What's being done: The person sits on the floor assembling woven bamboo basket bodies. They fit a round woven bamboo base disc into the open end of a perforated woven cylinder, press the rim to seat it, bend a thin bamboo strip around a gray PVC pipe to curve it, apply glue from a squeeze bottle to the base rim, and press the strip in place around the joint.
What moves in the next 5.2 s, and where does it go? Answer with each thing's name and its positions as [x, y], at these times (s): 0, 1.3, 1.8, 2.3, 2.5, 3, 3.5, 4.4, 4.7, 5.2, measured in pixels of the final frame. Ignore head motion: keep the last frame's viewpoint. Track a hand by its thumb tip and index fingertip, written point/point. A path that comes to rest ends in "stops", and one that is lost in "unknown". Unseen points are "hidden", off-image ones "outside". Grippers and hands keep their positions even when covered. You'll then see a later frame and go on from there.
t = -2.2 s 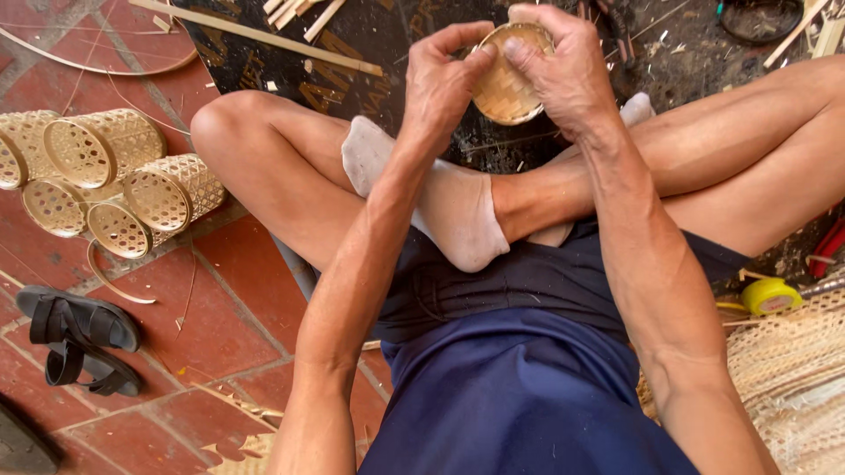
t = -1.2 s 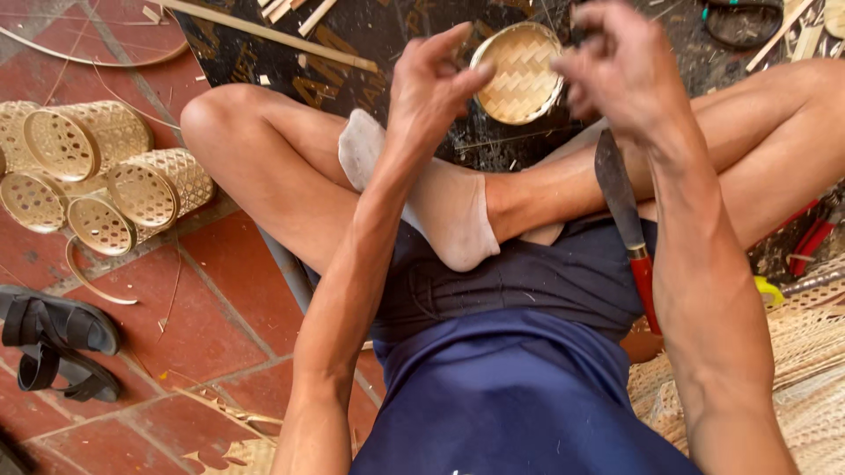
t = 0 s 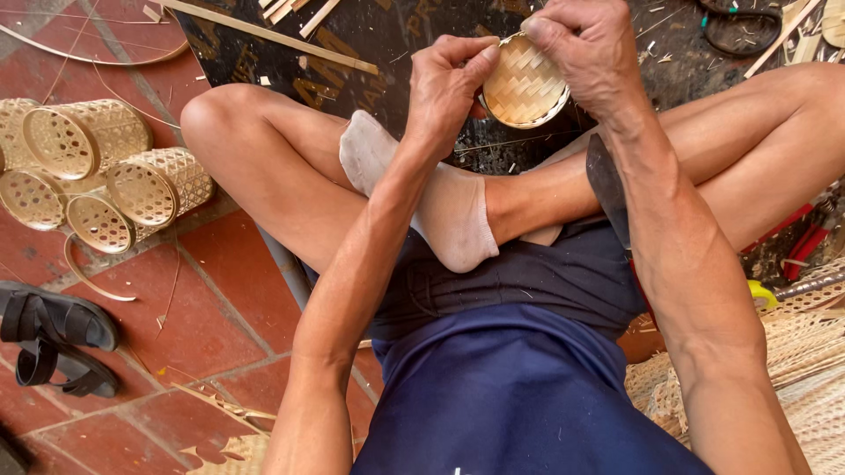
woven bamboo basket with base disc: [524, 82] [503, 47] stops
dark gray PVC pipe: [289, 268] [289, 268] [289, 268] [289, 268] [289, 268] [289, 268] [289, 268] [230, 205] [489, 59] [549, 63]
thin bamboo strip: hidden hidden hidden hidden outside outside outside [551, 75] [683, 130] [707, 187]
left hand: [495, 45]/[497, 37] [442, 1]/outside unknown
right hand: [535, 20]/[537, 42] [568, 48]/[580, 13] [644, 64]/[645, 46] outside outside outside outside [586, 64]/[586, 50] [756, 122]/[737, 125] [755, 196]/[741, 191]

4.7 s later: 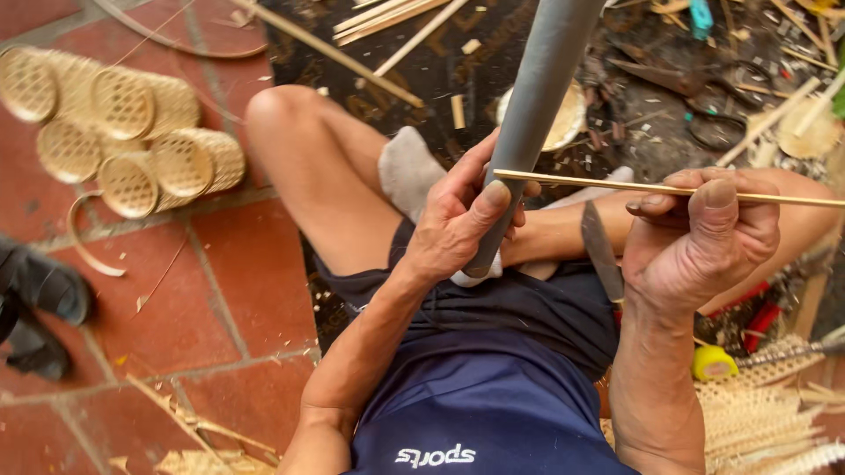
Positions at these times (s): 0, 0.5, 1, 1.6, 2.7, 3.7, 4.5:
dark gray PVC pipe: [531, 112] [574, 124] [574, 143] [586, 161] [294, 178] [288, 162] [468, 122]
thin bamboo strip: [673, 190] [691, 235] [644, 267] [515, 248] hidden hidden hidden
left hand: [499, 189]/[510, 133] [523, 161]/[553, 197] [512, 185]/[545, 223] [489, 219]/[524, 220] [306, 207]/[349, 197] [294, 186]/[344, 174] [441, 152]/[486, 175]
right hand: [729, 190]/[713, 192] [727, 243]/[715, 243] [811, 318]/[783, 324] [635, 139]/[629, 133] outside outside [801, 195]/[756, 213]

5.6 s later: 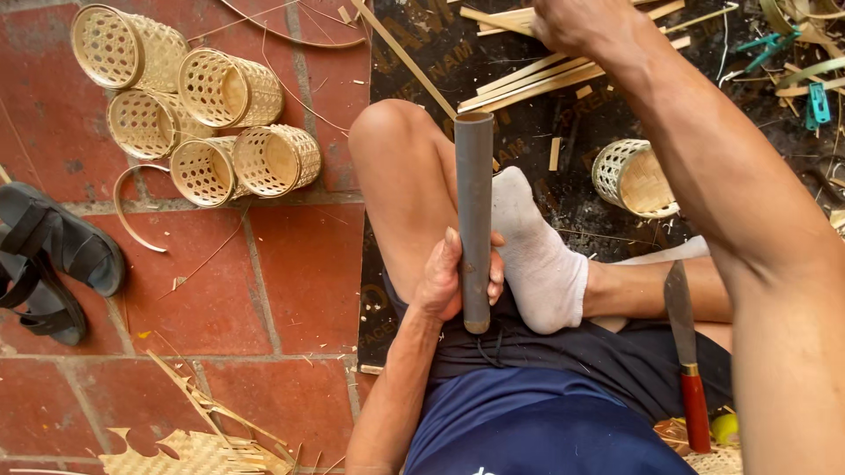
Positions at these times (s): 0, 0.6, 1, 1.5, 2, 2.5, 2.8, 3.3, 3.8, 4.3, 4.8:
dark gray PVC pipe: [474, 222] [478, 220] [476, 209] [614, 200] [696, 235] [671, 230] [684, 244] [678, 342] [720, 287] [685, 296] [507, 210]
thin bamboo strip: hidden hidden hidden [755, 276] [693, 305] [639, 312] [663, 313] [635, 330] [652, 301] [615, 303] [501, 277]
flat bamboo strip: hidden [515, 66] [559, 57] [569, 95] stops
left hand: [445, 233]/[498, 241] [450, 237]/[503, 243] [455, 224]/[496, 212] [576, 248]/[599, 234] [610, 294]/[627, 280] [612, 276]/[600, 255] [613, 278]/[634, 266] [623, 338]/[644, 297] [636, 319]/[626, 264] [591, 303]/[596, 304] [467, 250]/[499, 248]
right hand: [535, 24]/[545, 33] [559, 49]/[586, 54] outside outside [811, 292]/[790, 305] [678, 305]/[689, 290] [731, 355]/[717, 358] [669, 330]/[652, 319] [686, 335]/[709, 279] [637, 325]/[632, 260] [534, 277]/[530, 251]

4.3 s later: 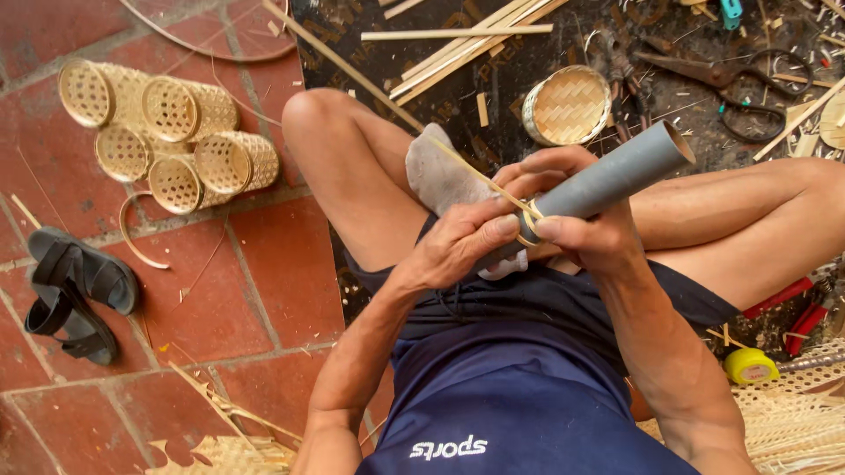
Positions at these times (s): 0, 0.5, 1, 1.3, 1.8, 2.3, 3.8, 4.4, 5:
dark gray PVC pipe: [588, 191] [399, 144] [361, 236] [286, 242] [299, 227] [231, 258] [398, 194] stops
thin bamboo strip: [527, 215] [415, 210] [423, 184] [441, 172] [378, 234] [329, 247] [617, 145] [570, 154] [569, 156]
left hand: [503, 219]/[521, 226] [374, 187]/[415, 187] [341, 279]/[334, 232] [297, 262]/[281, 258] [376, 239]/[368, 225] [316, 247]/[287, 243] [542, 204]/[565, 186] [553, 168]/[562, 145] [549, 158]/[560, 142]
right hand: [543, 228]/[530, 167] [443, 203]/[436, 180] [456, 157]/[456, 159] [491, 139]/[486, 140] [442, 215]/[437, 215] [448, 17]/[433, 7] [635, 226]/[627, 197] [593, 178]/[592, 162] [589, 174]/[585, 160]

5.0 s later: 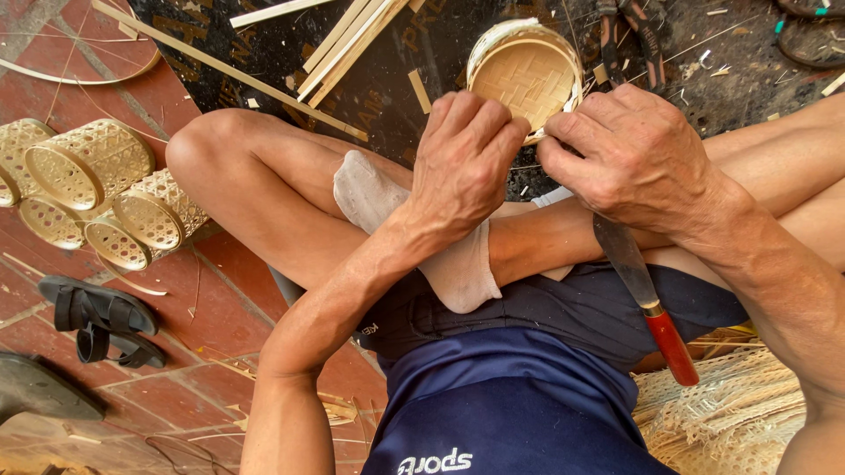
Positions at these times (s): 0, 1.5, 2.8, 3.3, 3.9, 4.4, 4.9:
woven bamboo basket with base disc: [526, 79] [528, 60] [527, 60] [525, 61] [527, 64] [529, 65] [538, 54]
thin bamboo strip: [535, 137] [522, 120] [527, 115] [521, 121] [514, 127] [512, 122] hidden
left hand: [509, 141]/[521, 119] [518, 143]/[523, 121] [513, 117]/[518, 95] [506, 113]/[514, 94] [482, 135]/[489, 106] [486, 128]/[491, 102] [506, 121]/[511, 118]
right hand: [564, 160]/[558, 142] [542, 109]/[539, 105] [540, 100]/[547, 102] [536, 102]/[550, 109] [528, 103]/[555, 116] [543, 116]/[547, 121] [534, 123]/[547, 119]

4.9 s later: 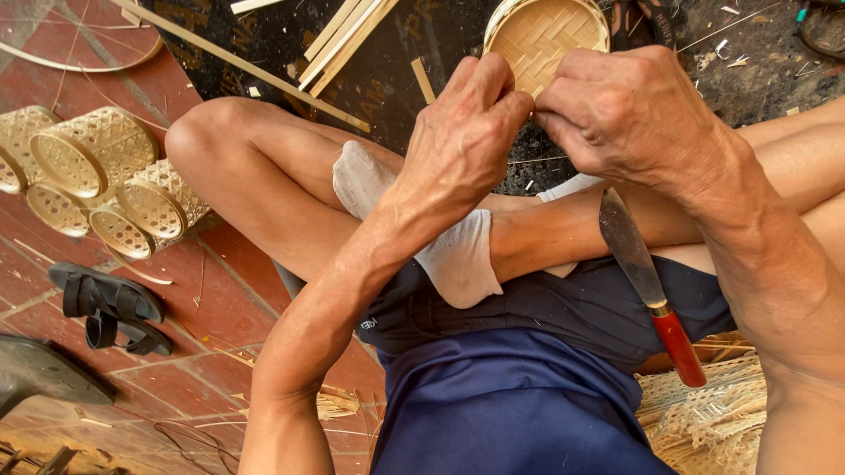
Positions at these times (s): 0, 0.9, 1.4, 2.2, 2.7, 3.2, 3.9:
woven bamboo basket with base disc: [545, 42] [542, 59] [544, 59] [535, 51] [520, 57] stops
left hand: [511, 112]/[516, 109] [507, 116]/[513, 108] [513, 113]/[515, 110] [513, 118]/[518, 100] [435, 125]/[431, 31] [350, 39]/[341, 22] [267, 28]/[277, 37]
right hand: [540, 115]/[554, 110] [555, 122]/[571, 119] [559, 120]/[572, 125] [555, 120]/[559, 100] [607, 43]/[599, 34] [676, 39]/[667, 42] [785, 2]/outside

